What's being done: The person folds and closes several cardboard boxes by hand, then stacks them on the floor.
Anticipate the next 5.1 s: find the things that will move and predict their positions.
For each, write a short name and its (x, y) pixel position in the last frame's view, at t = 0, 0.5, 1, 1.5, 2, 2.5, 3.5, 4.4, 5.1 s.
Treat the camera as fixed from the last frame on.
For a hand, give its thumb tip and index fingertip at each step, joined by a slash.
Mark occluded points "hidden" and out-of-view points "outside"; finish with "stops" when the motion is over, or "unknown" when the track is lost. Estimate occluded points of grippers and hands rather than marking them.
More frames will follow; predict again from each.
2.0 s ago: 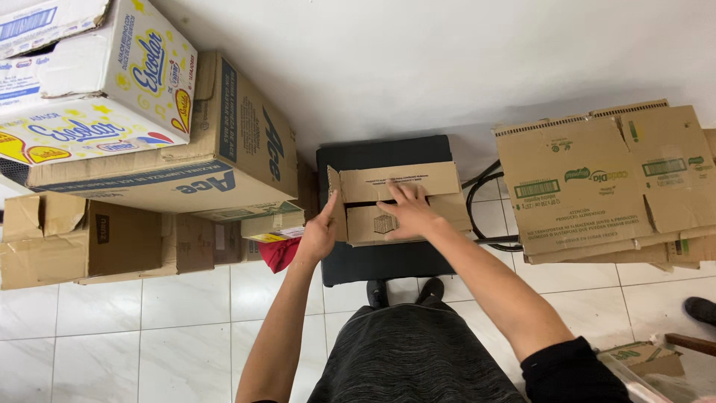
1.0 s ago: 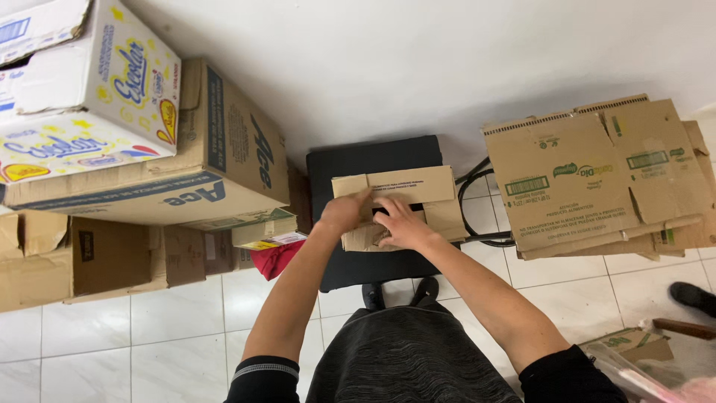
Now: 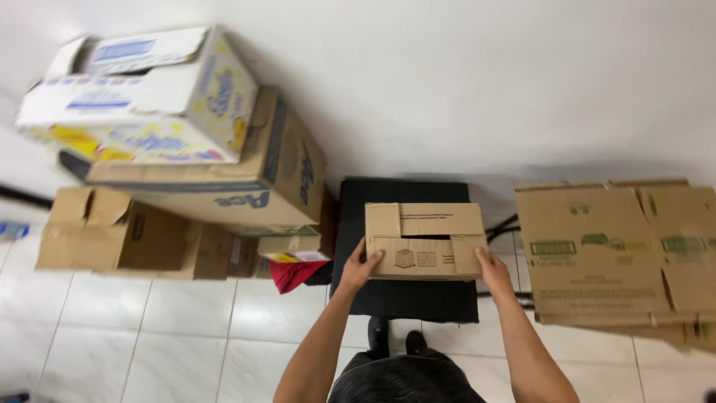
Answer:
small brown cardboard box with dark print: (425, 240) (350, 276) (195, 374) (42, 393) outside (17, 245) (114, 236) (93, 242) (93, 242)
left hand: (382, 251)/(363, 238) (316, 322)/(297, 311) outside outside outside outside (85, 256)/(89, 247) (65, 295)/(63, 280) (152, 357)/(160, 351)
right hand: (470, 246)/(483, 249) (404, 265)/(412, 246) (250, 344)/(263, 312) (111, 359)/(142, 323) (8, 312)/(49, 285) (53, 256)/(90, 249) (123, 265)/(150, 255) (125, 328)/(145, 320) outside

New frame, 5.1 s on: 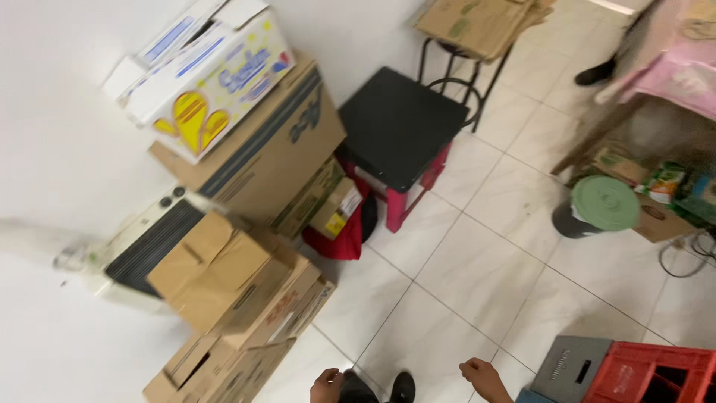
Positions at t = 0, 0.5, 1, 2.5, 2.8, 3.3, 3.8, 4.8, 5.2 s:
brown cardboard box with green print: (475, 20) (475, 20) (475, 20) (468, 19) (454, 16) (397, 68) (394, 99) stops
left hand: (342, 370)/(340, 368) (395, 274)/(396, 275) (431, 145)/(431, 149) (443, 37)/(434, 45) (428, 49)/(413, 56) (408, 104)/(395, 107) (410, 139)/(375, 140) (399, 107)/(365, 88) (403, 104)/(361, 83)
right hand: (459, 362)/(459, 371) (490, 310)/(499, 322) (520, 204)/(526, 216) outside outside outside/(419, 10) (415, 25)/(412, 53) (435, 55)/(427, 57) (440, 64)/(428, 68)

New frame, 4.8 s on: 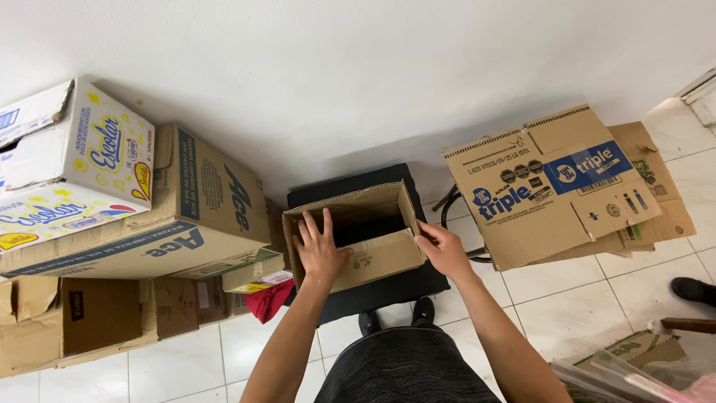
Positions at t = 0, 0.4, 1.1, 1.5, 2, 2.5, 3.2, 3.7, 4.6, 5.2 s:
left hand: (351, 252)/(325, 210) (357, 253)/(322, 203) (305, 258)/(282, 235) (299, 260)/(280, 231) (310, 279)/(312, 250) (328, 243)/(321, 236) (336, 246)/(336, 227) (314, 231)/(311, 233) (355, 282)/(347, 239) (356, 253)/(334, 209)
right hand: (417, 235)/(419, 222) (422, 245)/(414, 233) (384, 223)/(374, 186) (368, 247)/(361, 231) (348, 282)/(337, 253) (352, 281)/(349, 261) (348, 270)/(342, 235) (420, 204)/(430, 210) (433, 229)/(435, 223) (408, 253)/(410, 241)

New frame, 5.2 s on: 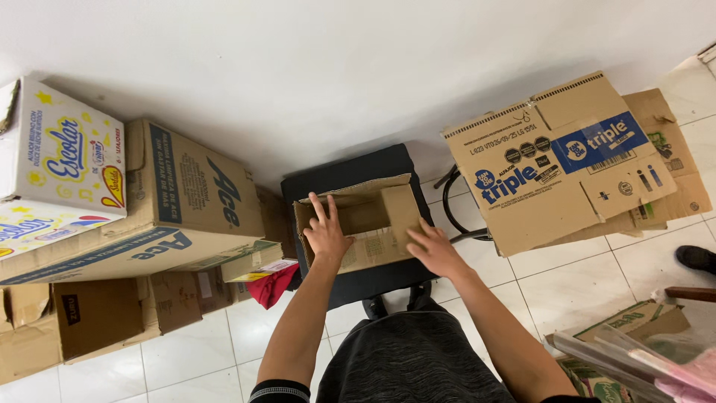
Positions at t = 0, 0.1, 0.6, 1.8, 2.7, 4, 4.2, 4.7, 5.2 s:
brown cardboard box with green print: (361, 225) (361, 225) (360, 232) (372, 228) (378, 225) (295, 304) (257, 364) outside outside
left hand: (354, 242)/(329, 197) (353, 243)/(328, 198) (309, 246)/(286, 228) (344, 246)/(341, 235) (344, 256)/(335, 227) (294, 357)/(262, 362) outside outside outside
right hand: (407, 242)/(409, 228) (403, 242)/(405, 232) (388, 218)/(381, 204) (365, 277)/(361, 263) (365, 260)/(368, 227) (339, 272)/(342, 246) (299, 321)/(300, 291) outside/(215, 388) outside

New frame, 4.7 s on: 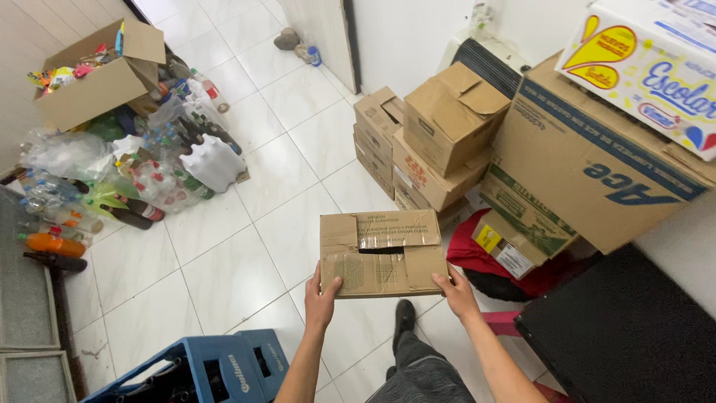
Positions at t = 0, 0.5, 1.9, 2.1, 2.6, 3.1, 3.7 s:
brown cardboard box with green print: (383, 253) (332, 155) (396, 107) (397, 107) (396, 98) stops
left hand: (340, 278)/(320, 262) (293, 175)/(279, 170) (368, 105)/(369, 100) (369, 105)/(370, 100) (369, 96)/(369, 90) (360, 106)/(363, 95) (346, 226)/(342, 229)
right hand: (432, 272)/(441, 259) (375, 174)/(386, 172) (396, 141)/(412, 151) (396, 142)/(412, 150) (391, 134)/(410, 140) (369, 159)/(379, 168) (314, 314)/(304, 319)

